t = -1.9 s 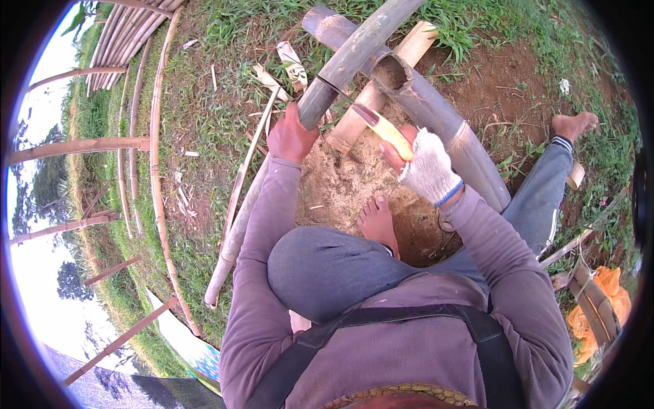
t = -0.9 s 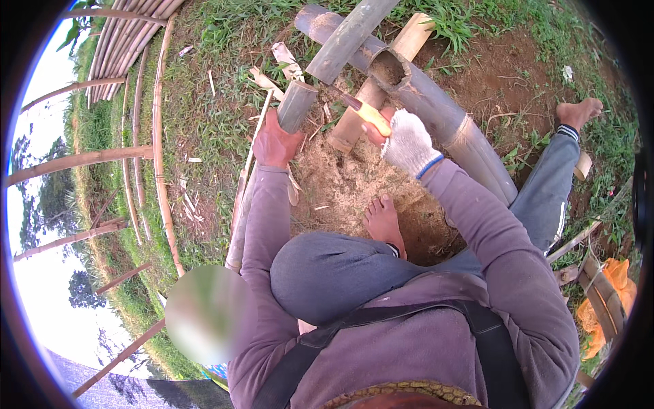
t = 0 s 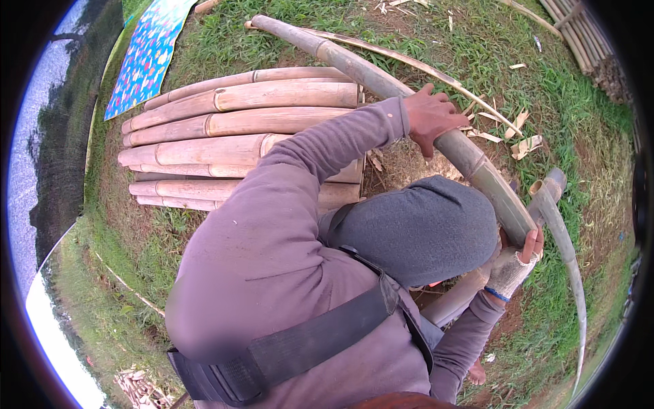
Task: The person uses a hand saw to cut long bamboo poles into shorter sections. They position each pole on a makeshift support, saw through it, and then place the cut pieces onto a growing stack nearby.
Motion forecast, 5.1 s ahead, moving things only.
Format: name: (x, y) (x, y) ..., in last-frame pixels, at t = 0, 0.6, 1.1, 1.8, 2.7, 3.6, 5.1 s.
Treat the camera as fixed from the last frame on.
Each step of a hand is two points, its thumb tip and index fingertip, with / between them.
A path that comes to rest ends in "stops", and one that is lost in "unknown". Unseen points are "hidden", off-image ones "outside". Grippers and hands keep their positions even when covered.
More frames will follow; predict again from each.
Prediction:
short bamboo section: (419, 110) (304, 101) (214, 178) (236, 179) (323, 191) (323, 191) hidden
left hand: (435, 155)/(466, 130) (320, 114)/(336, 85) (225, 183)/(226, 158) (258, 191)/(258, 161) (417, 183)/(423, 172) (373, 136)/(377, 110) (501, 238)/(516, 236)
right hand: (538, 232)/(535, 221) (496, 158)/(498, 146) (352, 198)/(360, 172) (365, 211)/(376, 184) (429, 310)/(432, 313) (429, 308)/(433, 310) (429, 340)/(431, 347)

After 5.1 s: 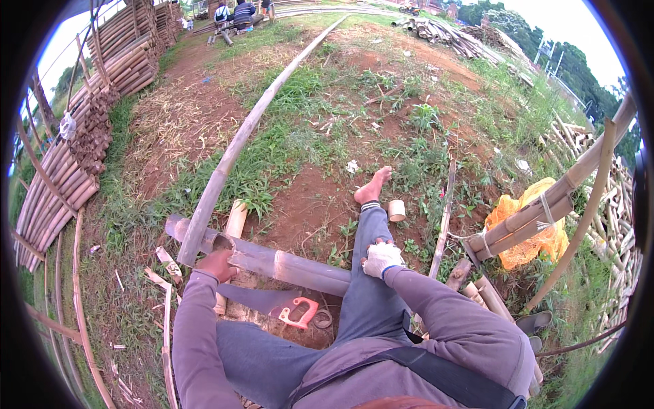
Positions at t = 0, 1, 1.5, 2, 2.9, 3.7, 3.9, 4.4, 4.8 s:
long grey bamboo pole: (255, 115) (255, 115) (255, 115) (255, 115) (255, 115) (231, 152) (232, 156) (221, 174) (176, 270)
left hand: (240, 272)/(233, 254) (243, 274)/(237, 260) (243, 272)/(236, 256) (243, 272)/(235, 256) (240, 272)/(233, 255) (205, 262)/(187, 245) (205, 263)/(183, 240) (200, 279)/(184, 260) outside
right hand: (365, 261)/(373, 248) (366, 259)/(375, 248) (364, 260)/(374, 247) (365, 261)/(374, 248) (364, 262)/(373, 248) (370, 262)/(376, 250) (371, 263)/(377, 251) (366, 260)/(374, 247) (243, 197)/(249, 206)

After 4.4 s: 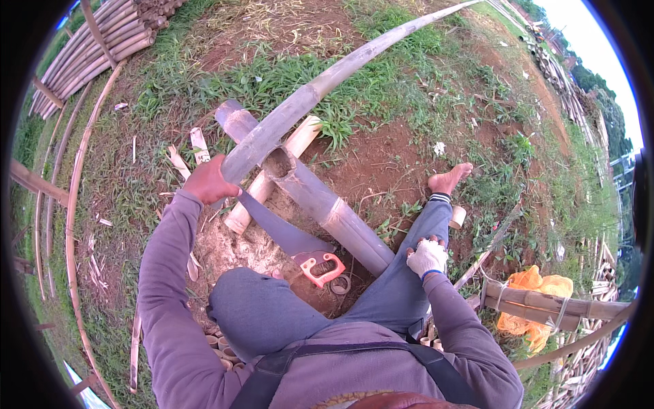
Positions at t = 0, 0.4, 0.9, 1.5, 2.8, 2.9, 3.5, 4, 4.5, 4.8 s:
long grey bamboo pole: (322, 85) (227, 198) (193, 173) (210, 189) (254, 177) stops
thin split bamboo strip: (136, 343) (136, 343) (136, 343) (136, 343) (136, 343) (114, 269) (144, 326) (157, 340) (159, 301) (172, 291)
left hand: (237, 193)/(223, 160) (144, 357)/(129, 327) (154, 322)/(134, 318) (130, 292)/(138, 285) (128, 230)/(124, 220) (135, 214)/(133, 204) (206, 268)/(202, 259) (198, 287)/(196, 274) (217, 260)/(193, 237) (218, 261)/(196, 237)
right hand: (410, 252)/(422, 242) (339, 126)/(331, 134) (145, 216)/(145, 223) (353, 266)/(353, 256) (336, 263)/(332, 248) (301, 236)/(293, 213) (240, 242)/(240, 226) (220, 255)/(220, 239) (212, 241)/(210, 223) (264, 267)/(261, 250)

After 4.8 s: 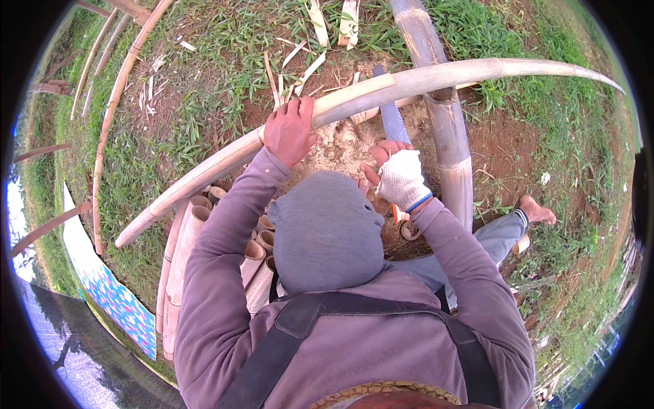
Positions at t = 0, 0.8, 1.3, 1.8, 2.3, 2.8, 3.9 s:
hand saw with orange handle: (395, 131) (431, 203) (435, 156) (425, 150) (421, 148) (412, 111) (435, 181)
long grey bamboo pole: (404, 84) (404, 84) (404, 84) (404, 84) (404, 84) (404, 84) (373, 88)
thin split bamboo strip: (245, 145) (263, 150) (267, 146) (267, 144) (266, 144) (216, 159) (216, 153)
left hand: (316, 136)/(308, 100) (346, 113)/(341, 78) (344, 111)/(341, 75) (346, 112)/(341, 80) (348, 113)/(346, 83) (315, 57)/(298, 38) (331, 116)/(327, 95)
right hand: (366, 171)/(373, 152) (440, 275)/(446, 268) (437, 209)/(441, 207) (438, 201)/(439, 200) (432, 202)/(436, 204) (430, 163)/(445, 141) (449, 247)/(454, 222)

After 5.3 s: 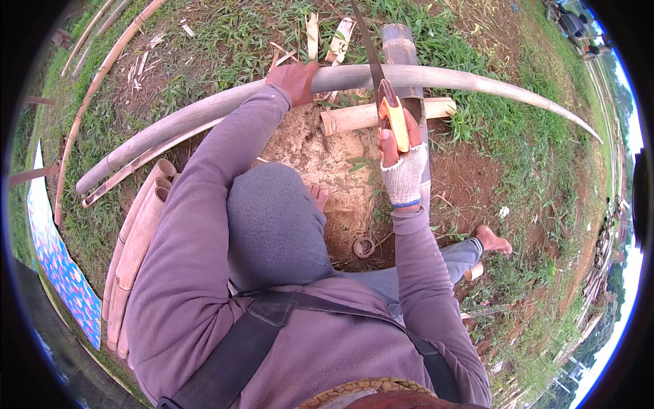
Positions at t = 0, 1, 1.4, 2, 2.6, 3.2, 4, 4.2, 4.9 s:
hand saw with orange handle: (380, 82) (396, 153) (391, 104) (395, 137) (399, 158) (398, 149) (382, 76) (395, 162) (382, 80)
right hand: (386, 130)/(403, 111) (403, 213)/(415, 192) (404, 154)/(416, 139) (410, 196)/(420, 179) (407, 218)/(415, 200) (406, 204)/(415, 186) (395, 115)/(406, 102) (400, 217)/(411, 199) (391, 114)/(402, 103)

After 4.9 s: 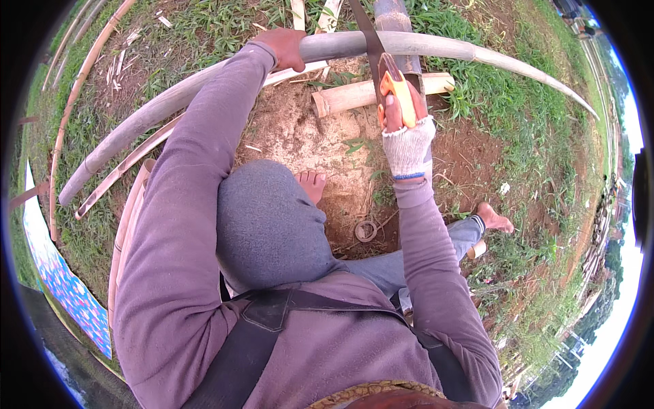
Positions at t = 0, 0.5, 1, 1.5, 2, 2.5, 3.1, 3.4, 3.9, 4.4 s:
hand saw with orange handle: (378, 57) (382, 73) (380, 49) (379, 59) (391, 94) (396, 125) (382, 86) (386, 104) (378, 80) (374, 57)
right hand: (390, 94)/(401, 82) (398, 116)/(409, 102) (392, 91)/(397, 87) (394, 111)/(403, 111) (405, 152)/(411, 149) (404, 177)/(408, 176) (395, 140)/(400, 142) (398, 157)/(402, 154) (390, 134)/(394, 138) (383, 98)/(390, 100)

